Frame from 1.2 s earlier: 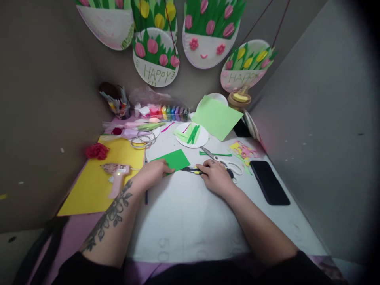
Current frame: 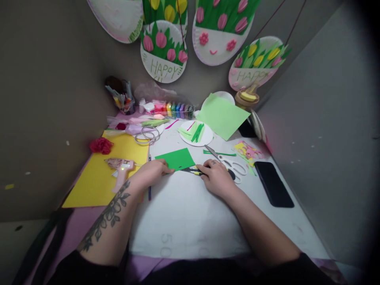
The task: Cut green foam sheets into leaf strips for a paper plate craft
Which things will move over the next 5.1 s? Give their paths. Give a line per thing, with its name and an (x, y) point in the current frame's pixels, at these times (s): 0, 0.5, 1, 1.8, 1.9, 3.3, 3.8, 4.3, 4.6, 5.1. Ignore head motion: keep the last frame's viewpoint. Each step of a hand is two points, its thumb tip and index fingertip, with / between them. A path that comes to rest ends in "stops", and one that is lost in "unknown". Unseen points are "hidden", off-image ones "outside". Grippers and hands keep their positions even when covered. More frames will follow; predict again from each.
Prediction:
black and yellow utility knife: (201, 173) (193, 176) (190, 178) (184, 186) (186, 193) (192, 205) stops
white-handled scissors: (227, 162) (227, 162) (227, 162) (227, 162) (227, 162) (227, 162) (222, 158) (224, 159) (218, 153) (207, 170)
long green leaf strip: hidden hidden hidden hidden hidden (188, 161) (167, 152) (158, 151) (159, 140) (158, 142)
left hand: (171, 171)/(172, 175) (168, 171)/(174, 173) (169, 172)/(173, 175) (168, 169)/(174, 171) (171, 171)/(174, 169) (197, 169)/(192, 172) (176, 154)/(169, 162) (167, 150)/(163, 156) (175, 142)/(168, 142) (174, 146)/(169, 147)
right hand: (203, 174)/(195, 167) (197, 177)/(189, 170) (193, 179)/(185, 172) (188, 188)/(179, 183) (189, 197)/(180, 190) (196, 167)/(197, 170) (226, 164)/(224, 167) (232, 168)/(232, 166) (216, 168)/(217, 164) (216, 181)/(203, 180)

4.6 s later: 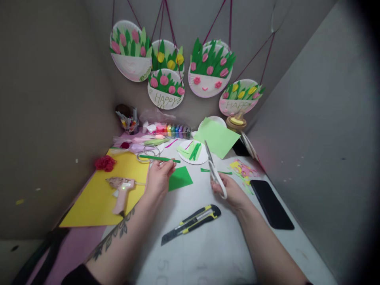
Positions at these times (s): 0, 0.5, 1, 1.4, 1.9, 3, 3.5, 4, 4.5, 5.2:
white-handled scissors: (214, 171) (204, 188) (197, 194) (196, 193) (195, 192) (195, 192) (195, 192) (195, 192) (196, 191) (198, 194)
left hand: (174, 160)/(168, 161) (174, 164)/(169, 165) (177, 167)/(171, 167) (177, 168)/(172, 166) (178, 169)/(173, 167) (178, 170)/(173, 167) (178, 170)/(173, 167) (173, 166)/(167, 168) (170, 165)/(164, 167) (162, 161)/(155, 161)
right hand: (212, 186)/(213, 182) (212, 199)/(201, 198) (200, 216)/(197, 205) (200, 215)/(199, 204) (200, 214)/(199, 204) (200, 214)/(199, 204) (201, 214)/(200, 204) (203, 214)/(201, 204) (204, 213)/(203, 204) (206, 214)/(204, 204)

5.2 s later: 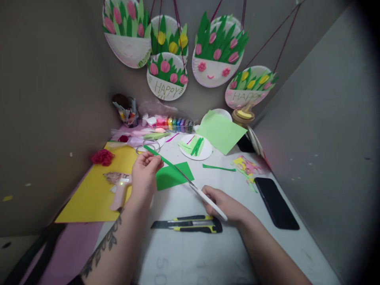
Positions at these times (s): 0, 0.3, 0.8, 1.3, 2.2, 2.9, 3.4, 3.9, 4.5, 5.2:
long green leaf strip: (163, 158) (164, 158) (168, 157) (169, 158) (171, 158) (173, 159) (173, 160) (176, 162) (177, 163) (179, 165)
left hand: (161, 156)/(154, 156) (164, 156)/(156, 154) (174, 162)/(166, 160) (175, 163)/(167, 160) (178, 163)/(170, 162) (181, 166)/(173, 164) (178, 164)/(175, 168) (181, 167)/(177, 172) stops

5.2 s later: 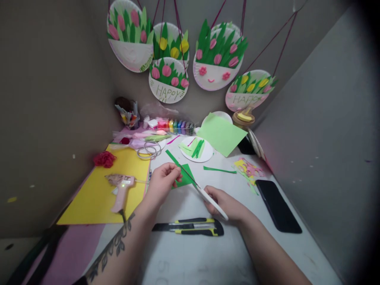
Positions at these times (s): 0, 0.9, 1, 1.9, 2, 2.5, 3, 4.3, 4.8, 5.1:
white-handled scissors: (200, 189) (200, 189) (200, 189) (201, 190) (201, 189) (202, 189) (201, 191) (204, 193) (205, 181) (199, 188)
long green leaf strip: (180, 167) (183, 171) (183, 171) (188, 175) (188, 176) (190, 177) (191, 180) (193, 189) (193, 184) (189, 173)
left hand: (182, 169)/(179, 174) (182, 169)/(179, 175) (182, 169)/(179, 174) (183, 169)/(180, 175) (183, 170)/(181, 175) (185, 170)/(183, 176) (183, 170)/(181, 175) (186, 175)/(184, 181) (183, 170)/(180, 175) (180, 165)/(175, 169)
right hand: (209, 212)/(208, 203) (209, 212)/(208, 203) (209, 212)/(208, 203) (209, 211)/(209, 203) (209, 211)/(209, 203) (208, 211)/(208, 202) (209, 212)/(208, 202) (212, 211)/(211, 201) (209, 196)/(211, 188) (208, 192)/(203, 185)

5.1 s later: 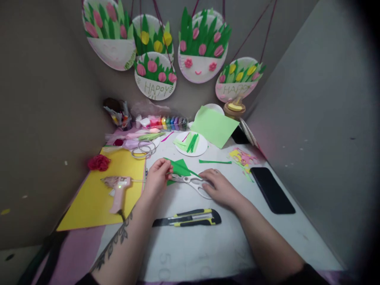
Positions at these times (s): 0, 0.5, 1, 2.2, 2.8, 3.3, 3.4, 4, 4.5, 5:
long green leaf strip: (183, 168) (201, 186) (198, 181) (191, 177) (196, 181) (184, 170) (183, 169) (185, 171) (196, 176) (208, 163)
left hand: (173, 161)/(169, 166) (193, 172)/(190, 176) (201, 178)/(197, 178) (183, 167)/(180, 171) (197, 177)/(188, 184) (183, 165)/(174, 173) (182, 165)/(175, 173) (198, 175)/(195, 179) (195, 173)/(192, 174) (186, 168)/(183, 167)
right hand: (203, 185)/(199, 178) (200, 186)/(200, 190) (197, 184)/(199, 188) (199, 186)/(200, 191) (198, 185)/(200, 187) (202, 183)/(204, 185) (204, 180)/(205, 182) (198, 181)/(199, 183) (205, 175)/(203, 178) (218, 168)/(216, 170)

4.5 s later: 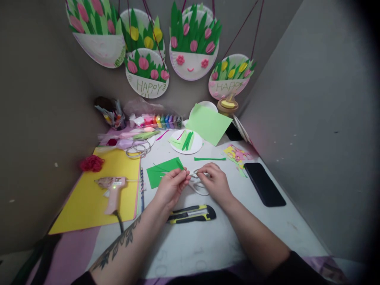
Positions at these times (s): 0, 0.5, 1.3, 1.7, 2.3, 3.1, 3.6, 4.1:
white-handled scissors: (194, 180) (194, 180) (194, 180) (194, 180) (194, 180) (194, 180) (190, 179) (224, 178)
long green leaf strip: (190, 173) (202, 161) (189, 177) (177, 167) (183, 180) (185, 140) stops
left hand: (189, 171)/(186, 171) (180, 166)/(177, 165) (189, 172)/(181, 180) (175, 163)/(168, 169) (176, 165)/(172, 171) (154, 158)/(155, 159) (152, 175)/(156, 170) (160, 169)/(162, 170)
right hand: (200, 172)/(197, 175) (212, 165)/(210, 167) (193, 181)/(195, 184) (197, 177)/(198, 179) (192, 185)/(193, 189) (189, 143)/(191, 146) (198, 185)/(192, 174) (192, 174)/(189, 168)

